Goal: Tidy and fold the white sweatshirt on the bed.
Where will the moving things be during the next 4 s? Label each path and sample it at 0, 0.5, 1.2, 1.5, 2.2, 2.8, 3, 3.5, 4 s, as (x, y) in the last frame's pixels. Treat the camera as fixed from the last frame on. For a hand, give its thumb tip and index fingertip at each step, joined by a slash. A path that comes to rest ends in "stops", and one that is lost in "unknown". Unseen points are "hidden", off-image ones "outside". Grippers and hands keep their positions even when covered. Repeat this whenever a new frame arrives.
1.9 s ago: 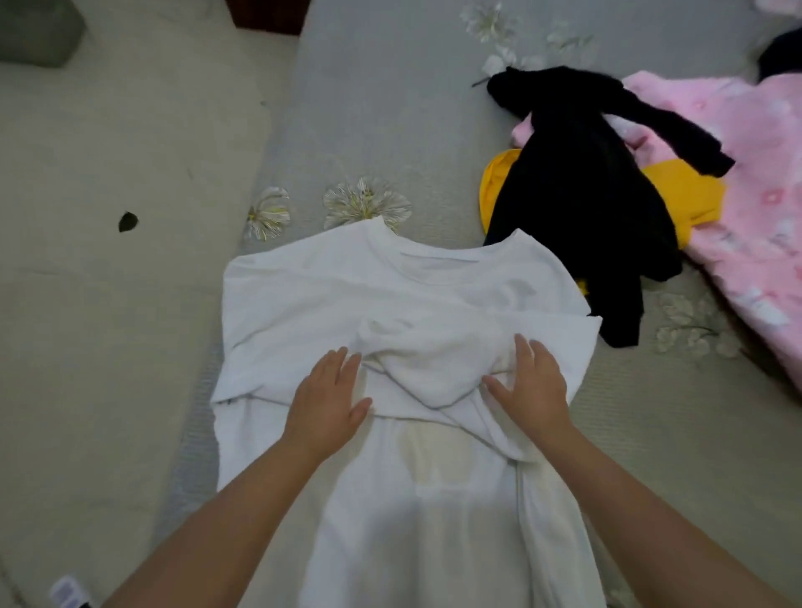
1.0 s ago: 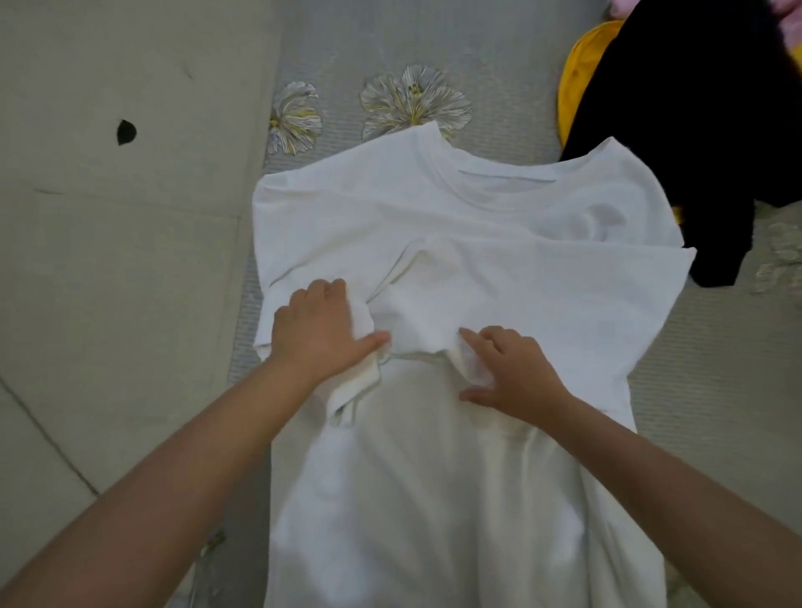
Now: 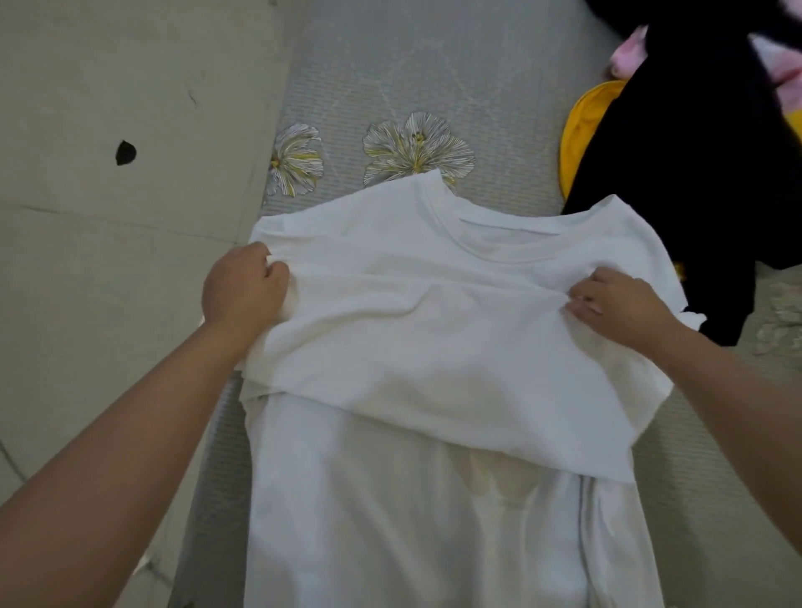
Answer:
white sweatshirt: (451, 432) (448, 404) (475, 437) (489, 437) (493, 439) (478, 437) (470, 443) (478, 481) (509, 502)
left hand: (272, 257)/(261, 278) (304, 255)/(285, 249) (467, 398)/(449, 338) (450, 375)/(436, 333) (331, 265)/(324, 260) (393, 369)/(387, 321) (409, 429)/(402, 378) outside outside
right hand: (574, 299)/(574, 294) (634, 278)/(631, 273) (694, 474)/(682, 422) (677, 459)/(686, 407) (483, 423)/(480, 400) (487, 437)/(485, 393) (530, 547)/(539, 495) outside outside

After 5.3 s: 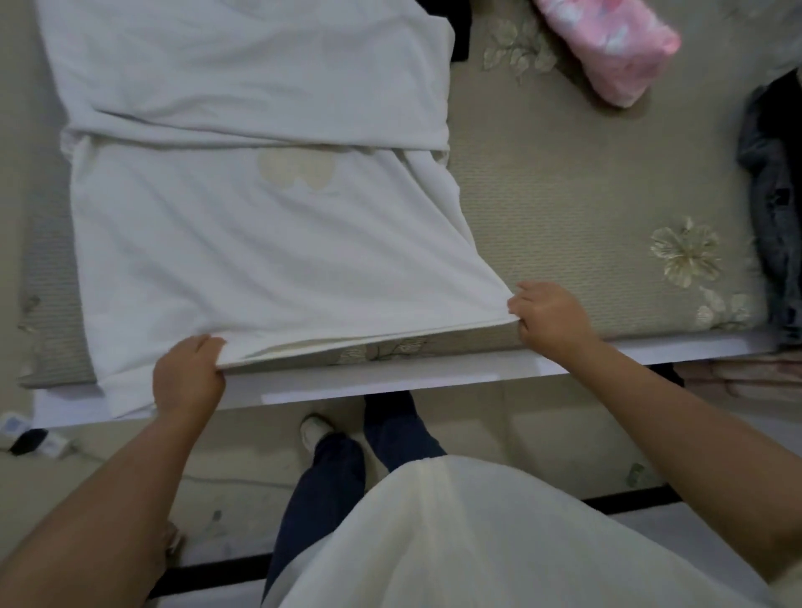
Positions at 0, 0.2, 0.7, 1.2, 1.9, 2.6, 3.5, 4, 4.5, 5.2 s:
white sweatshirt: (269, 163) (277, 168) (258, 262) (283, 192) (293, 167) (279, 180) (317, 179) (358, 193) (260, 135) (191, 164)
left hand: (201, 368)/(212, 348) (194, 368)/(208, 347) (100, 335)/(115, 319) (53, 126)/(73, 96) (184, 50)/(178, 23) (149, 152)/(128, 121) (380, 162)/(400, 148) (445, 168)/(461, 159) (287, 51)/(303, 65) (63, 126)/(109, 119)
right hand: (534, 327)/(526, 331) (471, 354)/(458, 344) (466, 312)/(467, 312) (488, 111)/(487, 113) (410, 97)/(421, 82) (355, 175)/(364, 160) (457, 249)/(462, 260) (444, 247)/(457, 259) (311, 221)/(320, 204) (35, 265)/(60, 243)

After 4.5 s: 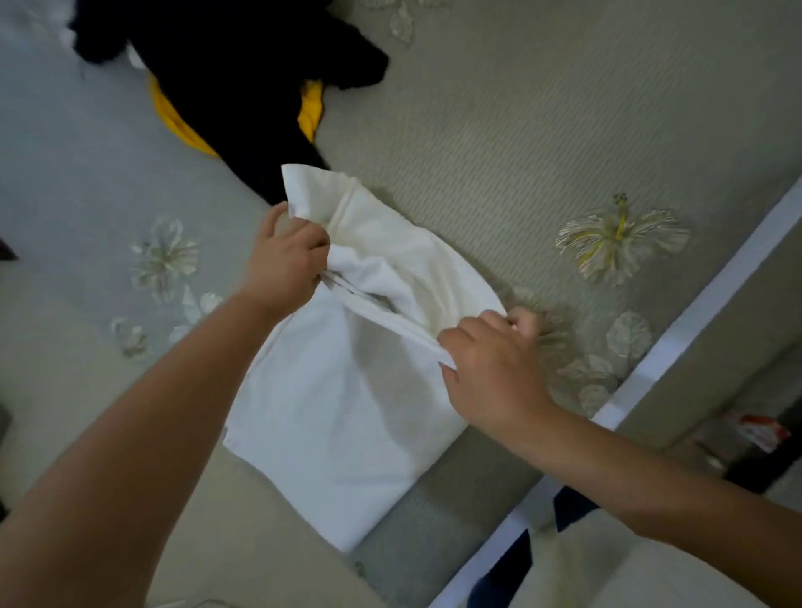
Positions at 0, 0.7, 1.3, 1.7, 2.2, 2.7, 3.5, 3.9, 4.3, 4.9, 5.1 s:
white sweatshirt: (357, 364) (331, 390) (330, 377) (352, 380) (371, 372) hidden hidden hidden outside outside outside
left hand: (293, 275)/(312, 269) (247, 456)/(257, 420) (292, 487)/(278, 427) (317, 485)/(324, 459) (283, 449)/(290, 417) unknown
right hand: (461, 377)/(457, 364) (336, 562)/(331, 535) (366, 532)/(348, 492) (414, 461)/(418, 439) (500, 438)/(465, 400) unknown

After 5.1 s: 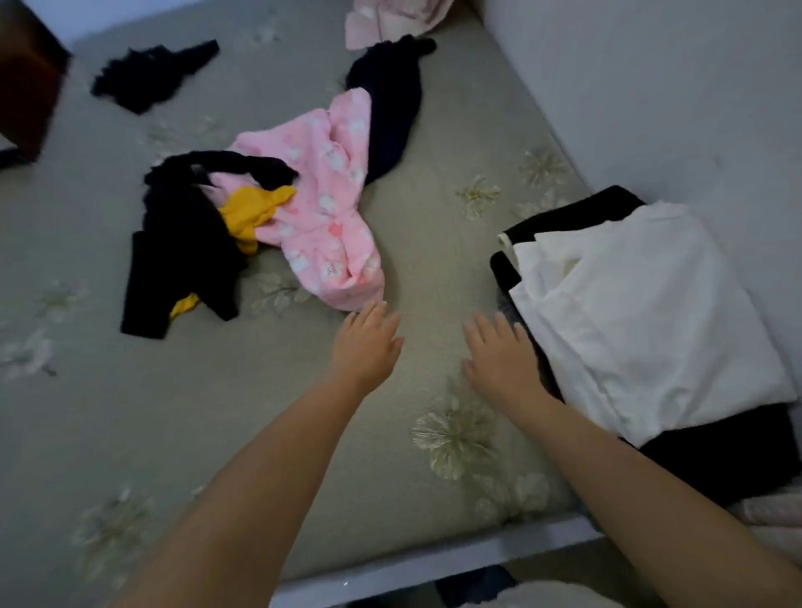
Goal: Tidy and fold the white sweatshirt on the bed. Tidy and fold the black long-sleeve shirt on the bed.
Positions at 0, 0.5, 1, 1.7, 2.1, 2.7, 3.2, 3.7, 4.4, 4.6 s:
black long-sleeve shirt: (182, 251) (182, 251) (182, 251) (185, 255) (197, 259) (154, 297) (175, 369) (171, 379) (198, 496) (172, 484)
left hand: (400, 333)/(397, 305) outside outside (102, 389)/(94, 379) (99, 387)/(96, 380) (107, 399)/(95, 385) (161, 443)/(159, 413) (90, 456)/(89, 426) (117, 514)/(121, 518) (60, 474)/(57, 481)
right hand: (461, 348)/(463, 308) (91, 455)/(99, 408) (73, 363)/(90, 323) (166, 305)/(175, 277) (193, 310)/(198, 302) (187, 447)/(178, 441) (246, 545)/(267, 531) (157, 483)/(162, 477) (177, 477)/(208, 450) (186, 449)/(194, 442)

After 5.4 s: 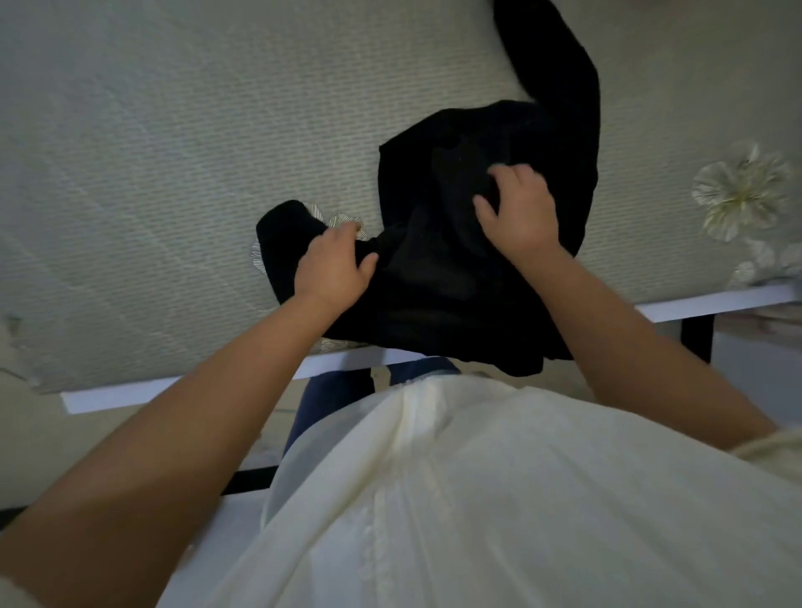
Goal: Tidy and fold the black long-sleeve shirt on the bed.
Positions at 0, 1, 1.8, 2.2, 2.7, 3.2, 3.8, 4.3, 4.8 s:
black long-sleeve shirt: (457, 238) (475, 275) (553, 284) outside hidden hidden hidden hidden outside
left hand: (372, 250)/(352, 224) (437, 264)/(436, 260) (533, 129)/(541, 124) unknown
right hand: (479, 193)/(494, 164) (515, 247)/(496, 252) (627, 288)/(630, 278) outside unknown

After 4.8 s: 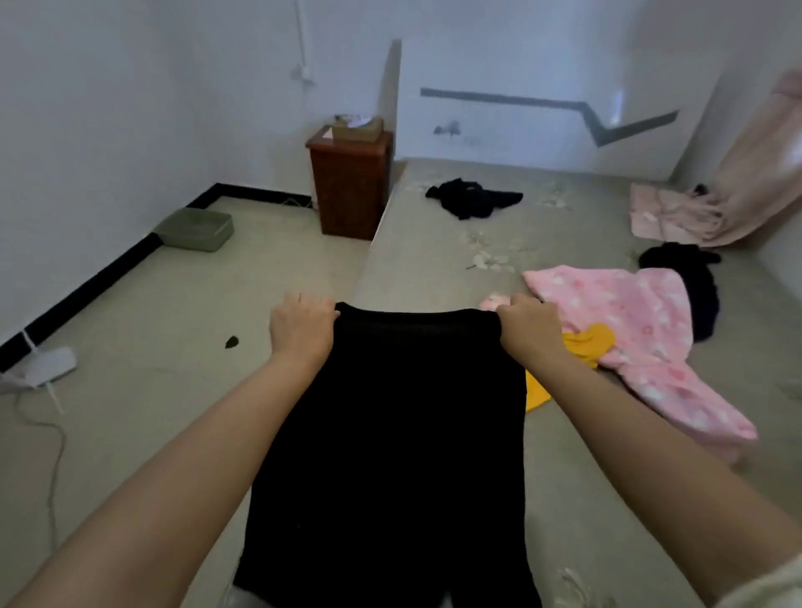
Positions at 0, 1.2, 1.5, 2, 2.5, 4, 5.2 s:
black long-sleeve shirt: (401, 464) (396, 418) (391, 425) (410, 426) (417, 421) (420, 471) (409, 479)
left hand: (337, 302)/(323, 301) (381, 353)/(372, 336) (383, 388)/(371, 370) (408, 394)/(402, 375) (432, 401)/(419, 379) (341, 583)/(356, 566) outside
right hand: (505, 315)/(503, 313) (424, 355)/(435, 342) (399, 391)/(408, 379) (490, 403)/(492, 413) (524, 369)/(530, 355) (586, 601)/outside outside

